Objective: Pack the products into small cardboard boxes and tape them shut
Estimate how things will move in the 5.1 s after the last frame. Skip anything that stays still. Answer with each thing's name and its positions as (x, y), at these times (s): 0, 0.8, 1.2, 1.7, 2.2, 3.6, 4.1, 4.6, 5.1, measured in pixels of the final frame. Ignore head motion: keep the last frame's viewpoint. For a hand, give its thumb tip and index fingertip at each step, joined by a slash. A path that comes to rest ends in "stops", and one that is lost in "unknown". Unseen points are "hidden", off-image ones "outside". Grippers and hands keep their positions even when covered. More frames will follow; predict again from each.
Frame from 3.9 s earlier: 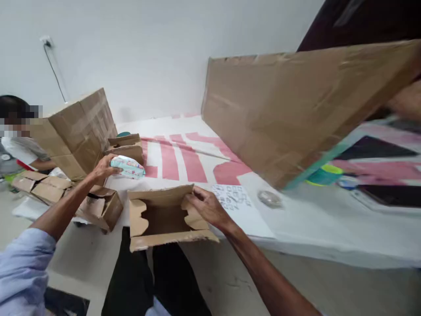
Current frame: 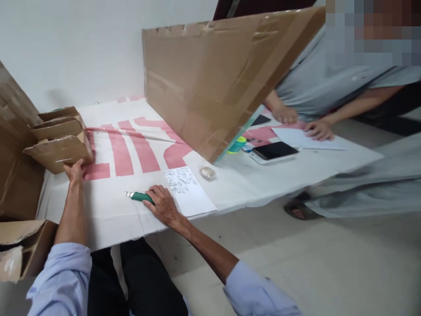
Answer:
small open cardboard box: (61, 153) (59, 169) stops
green utility knife: (141, 197) (139, 207) (138, 211) (139, 244) (143, 250) stops
small cardboard box with purple product: (20, 250) (20, 250) (10, 264) (30, 255) (78, 236) (101, 243) (95, 250) (95, 252) (99, 254)
strip of clear tape: hidden outside outside (1, 280) (56, 247) (89, 265) (81, 272) (78, 278) (78, 282)
left hand: (86, 157)/(74, 153) (49, 304)/(45, 292) outside (20, 287)/(15, 265) (11, 285)/outside (67, 309)/(50, 265) (67, 310)/(56, 263) (80, 292)/(66, 257) (88, 289)/(75, 256)
right hand: (145, 201)/(144, 197) (145, 203)/(146, 201) (145, 204)/(147, 202) (115, 214)/(118, 202) (98, 221)/(95, 205) (111, 216)/(116, 210) (89, 247)/(100, 253) (86, 264)/(87, 262) (81, 262)/(82, 266)

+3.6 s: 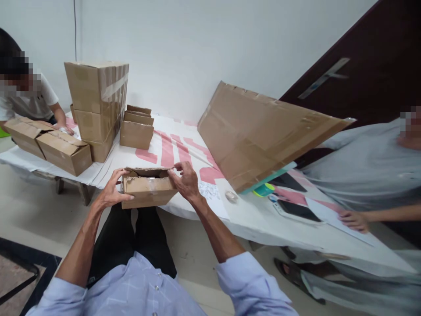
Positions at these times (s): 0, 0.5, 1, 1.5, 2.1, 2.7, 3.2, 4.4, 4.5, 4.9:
strip of clear tape: (152, 184) (152, 183) (150, 183) (151, 184) (149, 189) (152, 182) (154, 180) (150, 173) (150, 173) (147, 174)
left hand: (133, 197)/(130, 174) (135, 196)/(133, 175) (143, 193)/(140, 175) (145, 196)/(140, 179) (145, 195)/(140, 180) (142, 190)/(140, 176) (142, 185)/(139, 175) (142, 182)/(139, 169) stops
right hand: (170, 170)/(172, 169) (157, 175)/(158, 184) (153, 182)/(151, 182) (153, 178)/(150, 181) (153, 184)/(149, 187) (156, 177)/(154, 183) (162, 178)/(158, 184) (160, 166)/(162, 173) (158, 166)/(161, 172) (153, 170)/(151, 170)

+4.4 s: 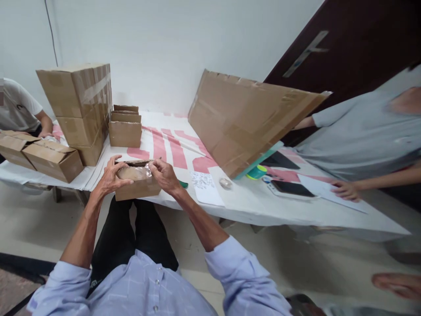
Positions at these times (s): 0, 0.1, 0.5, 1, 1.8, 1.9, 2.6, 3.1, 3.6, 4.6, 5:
small cardboard box with purple product: (137, 180) (137, 180) (137, 181) (137, 180) (140, 180) (140, 179) (144, 176) (150, 179) (154, 182) (146, 166) (146, 166)
strip of clear tape: (138, 173) (138, 172) (136, 174) (136, 172) (138, 170) (137, 170) (155, 179) (156, 195) (150, 215) (180, 208) (191, 206)
left hand: (133, 182)/(128, 169) (133, 182)/(129, 169) (133, 182)/(129, 170) (131, 174)/(129, 169) (130, 169)/(129, 170) (129, 167)/(128, 168) (130, 157)/(130, 160) (137, 159)/(136, 163) (140, 193)/(143, 171) (188, 196)/(196, 184) (202, 198)/(192, 198)
right hand: (147, 165)/(150, 171) (145, 164)/(149, 170) (141, 169)/(139, 170) (138, 171)/(138, 165) (140, 168)/(138, 169) (139, 170)/(137, 172) (156, 176)/(157, 177) (159, 196)/(156, 200) (157, 210)/(154, 215) (192, 193)/(182, 183) (201, 197)/(188, 184)

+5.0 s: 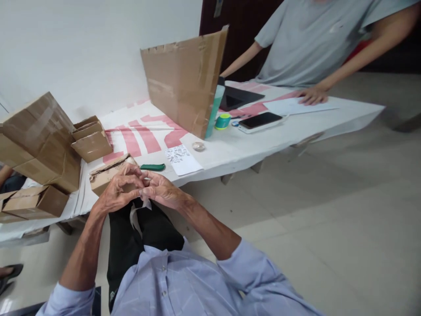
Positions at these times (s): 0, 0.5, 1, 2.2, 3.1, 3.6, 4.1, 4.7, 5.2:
crumpled ball of clear tape: (199, 146) (199, 146) (199, 146) (200, 159) (125, 208) (110, 215) (116, 216) (109, 218) (100, 214)
strip of clear tape: (142, 202) (154, 181) (205, 171) (222, 162) hidden hidden hidden hidden hidden
left hand: (146, 192)/(143, 194) (150, 183)/(151, 185) (197, 168)/(199, 170) (221, 163)/(210, 149) (121, 215)/(122, 200) (110, 221)/(107, 206) (114, 224)/(114, 206) (116, 225)/(111, 207) (107, 215)/(100, 205)
right hand: (142, 192)/(139, 182) (153, 185)/(153, 184) (205, 168)/(198, 173) (219, 161)/(213, 167) (123, 218)/(127, 218) (110, 226)/(114, 226) (114, 220)/(113, 218) (109, 225)/(110, 226) (107, 223)/(108, 224)

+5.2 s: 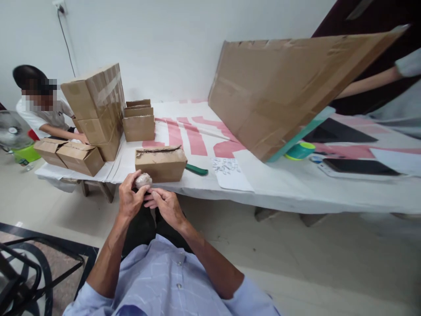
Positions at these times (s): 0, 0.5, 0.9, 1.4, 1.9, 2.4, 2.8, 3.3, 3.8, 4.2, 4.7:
small cardboard box with purple product: (160, 162) (160, 162) (160, 162) (160, 162) (160, 162) (159, 157) (161, 161) (158, 159) (161, 160) (160, 164) (170, 169)
crumpled ball of clear tape: (143, 181) (163, 184) (169, 187) (215, 165) (255, 153) (249, 155) (249, 155) (249, 155) (249, 155) (249, 155) hidden
left hand: (147, 185)/(144, 173) (161, 196)/(167, 184) (164, 187)/(162, 179) (172, 174)/(165, 164) (140, 158)/(130, 152) (145, 163)/(137, 148) (147, 168)/(141, 153) (145, 175)/(134, 152) (146, 169)/(134, 154) (148, 173)/(138, 151) (154, 185)/(140, 158)
right hand: (149, 191)/(144, 193) (167, 184)/(152, 190) (169, 192)/(157, 187) (213, 168)/(209, 169) (258, 157)/(257, 159) (272, 157)/(265, 160) (202, 146)/(199, 148) (175, 165)/(171, 164) (180, 166)/(178, 169) (167, 161)/(165, 162) (170, 170)/(171, 171)

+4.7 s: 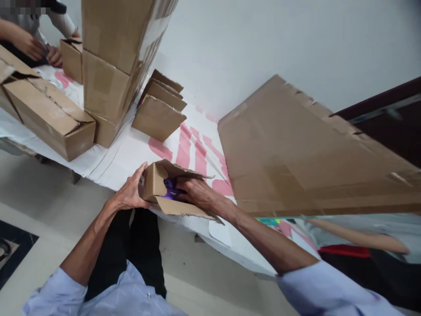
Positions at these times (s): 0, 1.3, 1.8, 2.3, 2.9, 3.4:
small cardboard box with purple product: (172, 189) (186, 194) (193, 198) stops
left hand: (153, 210)/(146, 162) (178, 222)/(180, 177) (184, 223)/(194, 182) (185, 225)/(200, 184) stops
right hand: (175, 194)/(175, 194) (185, 198)/(179, 198) (197, 202)/(192, 205) (195, 199)/(191, 200) (195, 195)/(185, 193) (199, 197)/(186, 197)

